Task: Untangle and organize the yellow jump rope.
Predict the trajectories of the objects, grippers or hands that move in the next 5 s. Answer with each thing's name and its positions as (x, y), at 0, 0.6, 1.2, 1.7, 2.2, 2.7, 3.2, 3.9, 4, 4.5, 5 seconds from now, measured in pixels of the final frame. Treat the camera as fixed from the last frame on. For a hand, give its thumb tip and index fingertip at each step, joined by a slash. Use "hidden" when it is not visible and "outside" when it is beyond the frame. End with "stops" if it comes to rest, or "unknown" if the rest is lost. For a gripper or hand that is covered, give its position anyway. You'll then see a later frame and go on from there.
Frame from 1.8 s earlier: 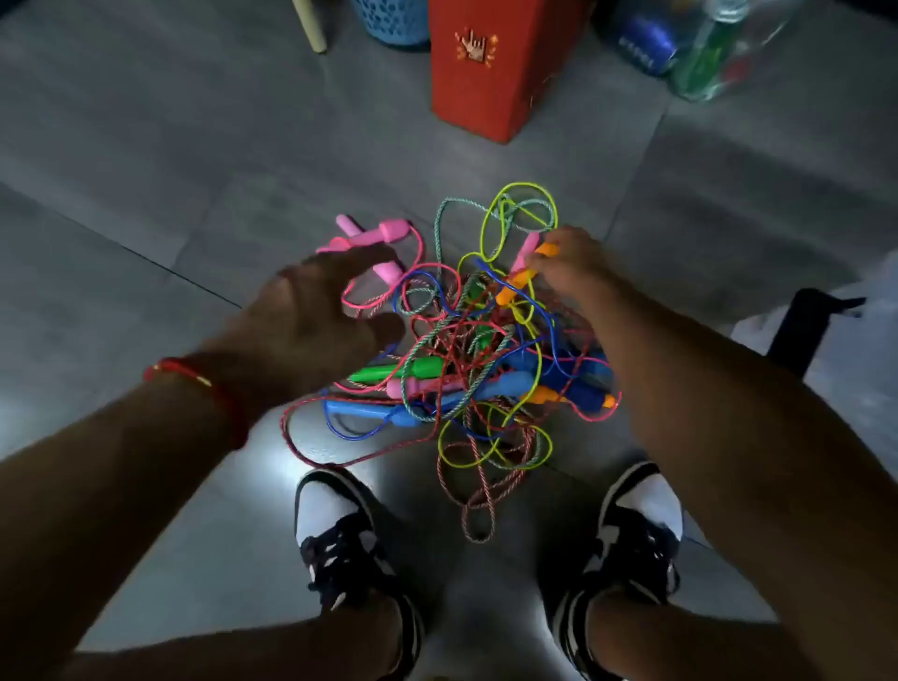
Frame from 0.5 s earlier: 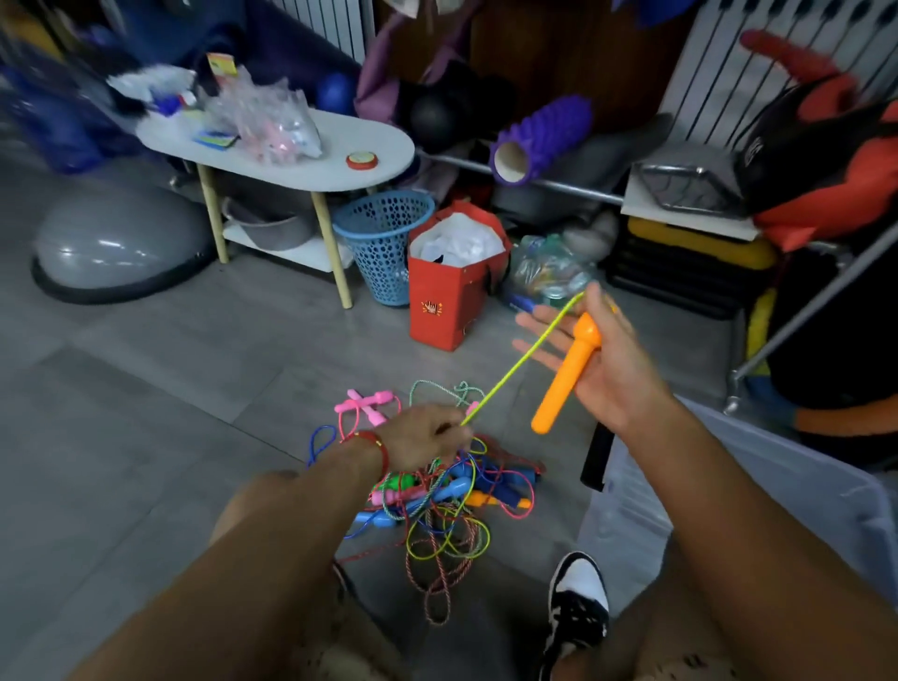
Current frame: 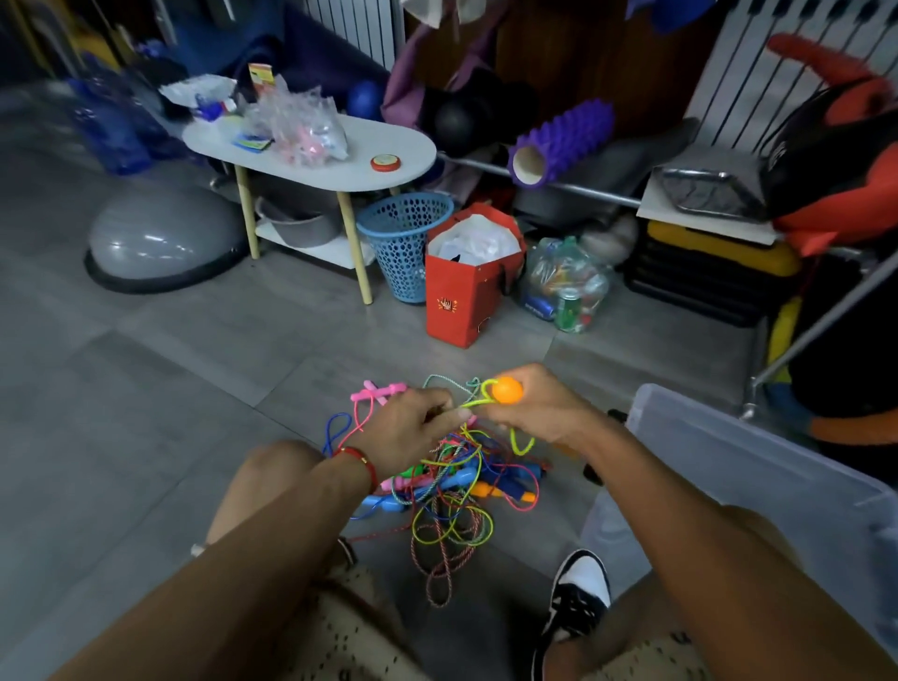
yellow jump rope with orange handles: (500, 397) (494, 418) (495, 419) (564, 392) (534, 427) (556, 391) (547, 417) (490, 392) (491, 383) (465, 341) (455, 378)
left hand: (465, 409)/(447, 429) (472, 412)/(465, 426) (479, 405)/(469, 417) (474, 409)/(459, 427) (460, 402)/(447, 418) (461, 416)/(441, 434) (471, 431)/(449, 447) (446, 324)/(443, 325) (454, 298)/(450, 293) (439, 294)/(416, 311) (469, 284)/(456, 299)
right hand: (475, 416)/(491, 416) (477, 438)/(489, 434) (470, 445)/(484, 428) (524, 366)/(539, 363) (509, 404)/(523, 427) (569, 311)/(579, 330) (523, 379)/(527, 392) (540, 401)/(534, 391) (542, 391)/(510, 368) (475, 283)/(475, 307) (447, 337)/(457, 331)

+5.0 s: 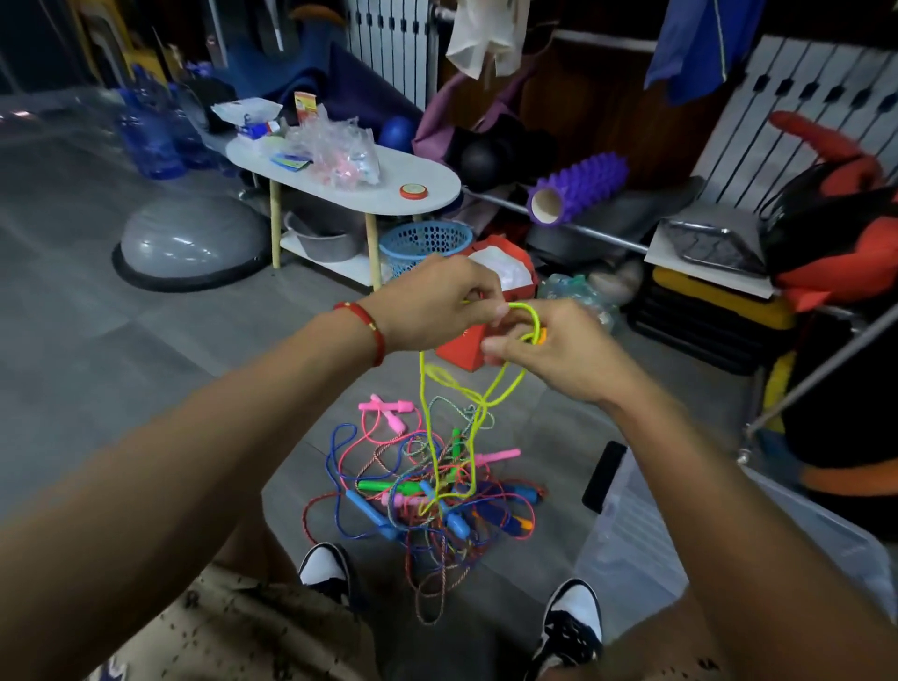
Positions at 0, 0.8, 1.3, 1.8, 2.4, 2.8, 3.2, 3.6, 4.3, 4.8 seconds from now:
yellow jump rope with orange handles: (484, 386) (484, 408) (565, 377) (539, 391) (529, 421) (563, 414) (468, 452) (537, 381) (465, 463) (425, 463)
left hand: (504, 304)/(490, 316) (490, 340)/(477, 350) (457, 359)/(460, 378) (493, 343)/(478, 357) (511, 331)/(496, 322) (448, 387)/(440, 413) (469, 366)/(461, 365) (416, 391)/(401, 403) (468, 398)/(488, 420) (449, 421)/(452, 419)
right hand: (481, 349)/(489, 344) (472, 380)/(474, 359) (548, 296)/(552, 316) (512, 324)/(505, 340) (509, 339)/(511, 347) (554, 317)/(552, 312) (460, 370)/(462, 365) (548, 288)/(535, 296) (467, 392)/(462, 381) (470, 435)/(437, 383)

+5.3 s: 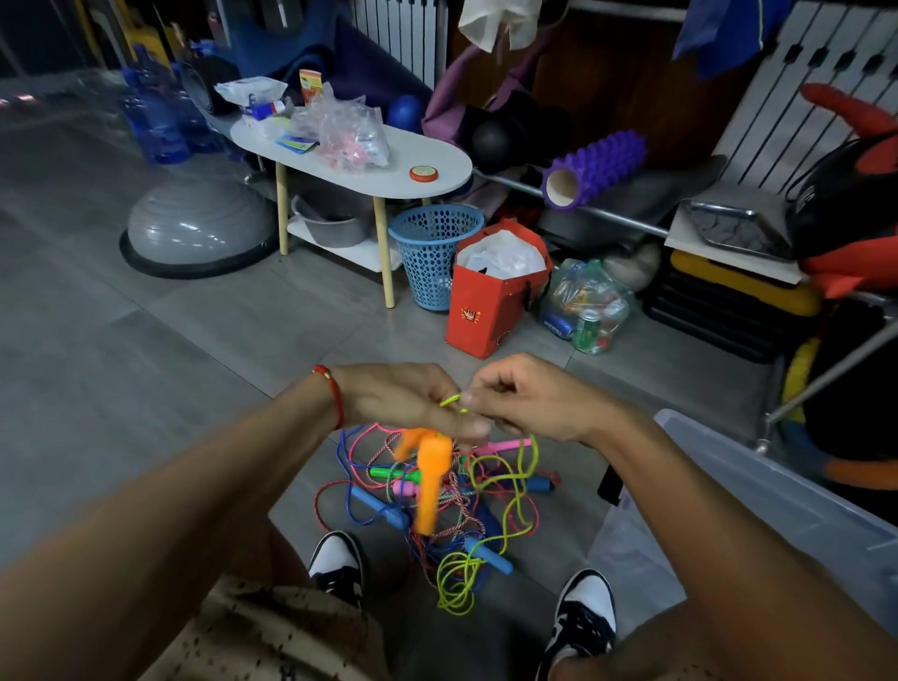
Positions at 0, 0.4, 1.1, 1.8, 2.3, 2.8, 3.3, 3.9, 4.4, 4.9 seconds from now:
yellow jump rope with orange handles: (449, 470) (423, 348) (414, 370) (374, 332) (426, 415) (399, 396) (357, 381) (383, 414) (435, 390) (426, 366)
left hand: (488, 430)/(465, 446) (370, 257)/(339, 290) (408, 307)/(424, 335) (250, 279)/(260, 302) (430, 357)/(444, 360) (395, 345)/(392, 358) (365, 290)/(365, 305) (433, 353)/(418, 361) (429, 435)/(427, 431) (428, 355)/(432, 385)
right hand: (459, 395)/(476, 421) (510, 379)/(538, 414) (447, 334)/(488, 352) (544, 371)/(584, 396) (462, 361)/(500, 383) (497, 371)/(528, 404) (550, 436)/(559, 462) (420, 353)/(434, 375) (463, 311)/(466, 348) (448, 363)/(439, 394)

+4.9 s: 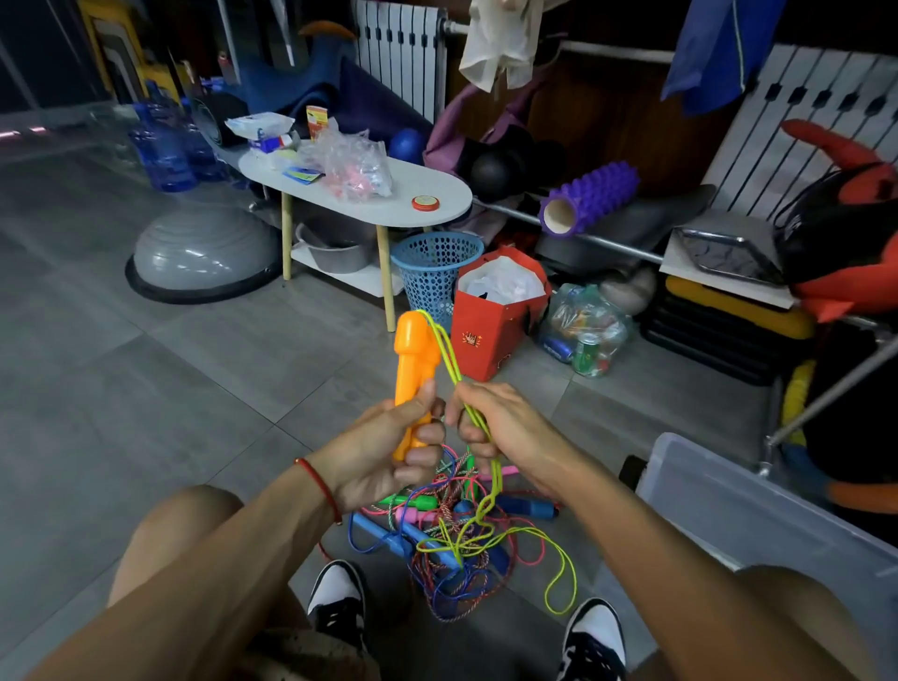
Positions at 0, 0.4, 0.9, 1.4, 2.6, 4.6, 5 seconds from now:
yellow jump rope with orange handles: (435, 393) (427, 380) (397, 360) (452, 440) (432, 437) (458, 502) (459, 481)
left hand: (437, 382)/(441, 412) (455, 390)/(460, 405) (408, 365)/(394, 377) (416, 442)/(415, 420) (413, 450)/(410, 438) unknown
right hand: (456, 390)/(449, 421) (442, 407)/(448, 450) (483, 433)/(500, 465) (483, 353)/(484, 355) (445, 450)/(465, 445) (439, 444)/(490, 431) (437, 478)/(439, 478)

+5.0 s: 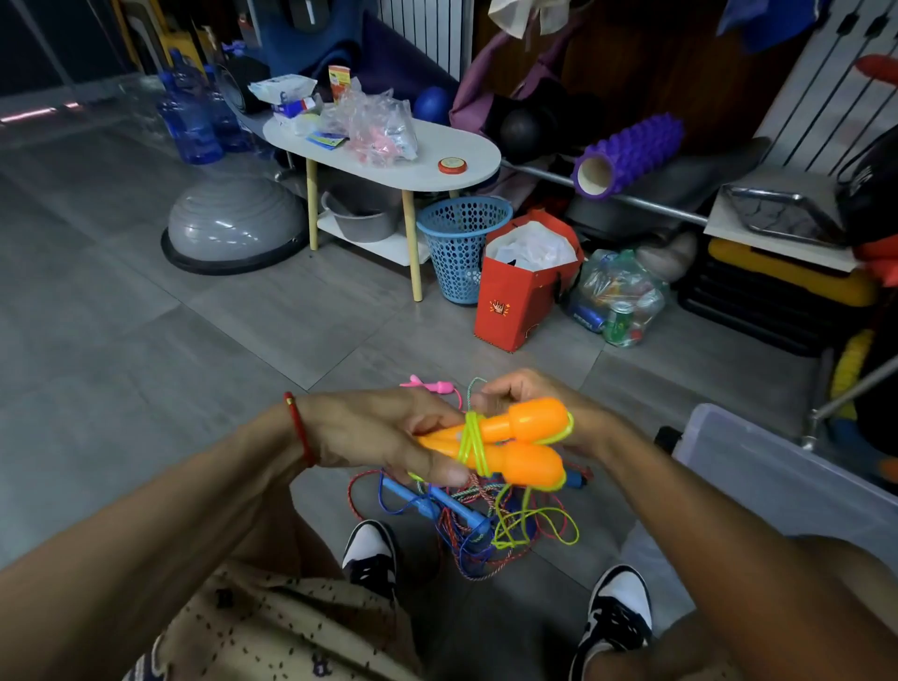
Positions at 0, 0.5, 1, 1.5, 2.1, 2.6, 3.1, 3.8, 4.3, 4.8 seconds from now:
yellow jump rope with orange handles: (491, 445) (447, 391) (476, 426) (481, 416) (432, 356) (449, 373) (477, 420) (444, 330) (483, 408) (511, 355)
right hand: (468, 441)/(471, 441) (485, 444)/(494, 459) (472, 384)/(490, 385) (480, 419)/(483, 419) (476, 418)/(490, 455) (495, 390)/(489, 371) (500, 374)/(497, 380) (477, 411)/(473, 439) (516, 352)/(520, 348) (512, 377)/(531, 413)

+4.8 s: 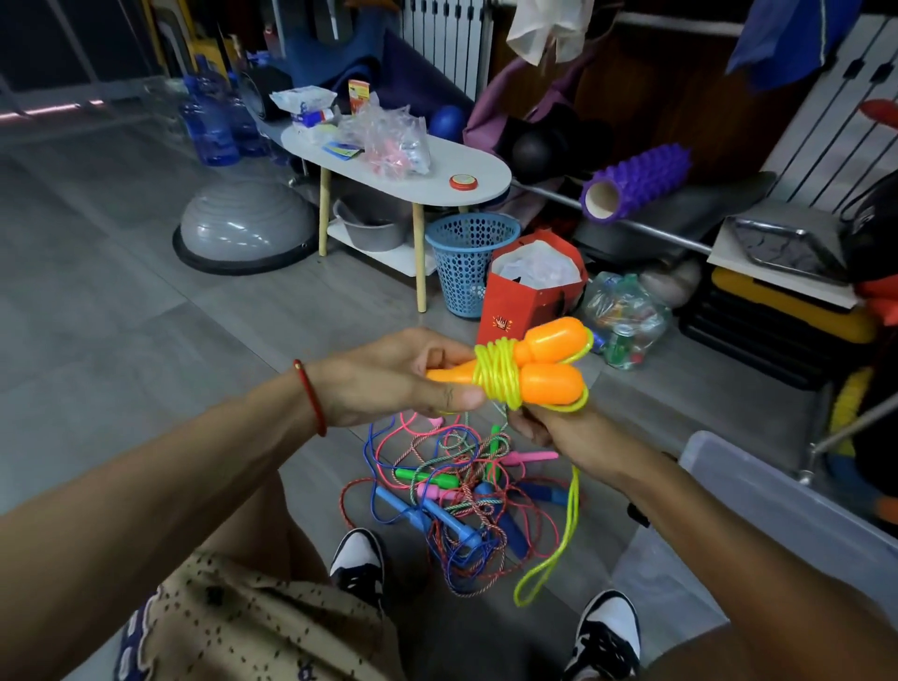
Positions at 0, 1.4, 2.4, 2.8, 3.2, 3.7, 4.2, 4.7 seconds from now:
yellow jump rope with orange handles: (512, 371) (521, 433) (460, 383) (494, 448) (516, 492) (489, 391) (483, 393) (496, 374)
left hand: (490, 403)/(486, 397) (484, 461)/(497, 443) (447, 396)/(427, 374) (471, 458)/(464, 419) (476, 476)/(474, 425) (473, 422)/(447, 406) (477, 396)/(448, 401) (489, 388)/(468, 400)
right hand: (512, 392)/(529, 429) (543, 445)/(527, 428) (484, 431)/(487, 450) (513, 378)/(502, 394) (503, 396)/(505, 410) (492, 427)/(497, 434) (487, 430)/(488, 434) (491, 422)/(492, 414)

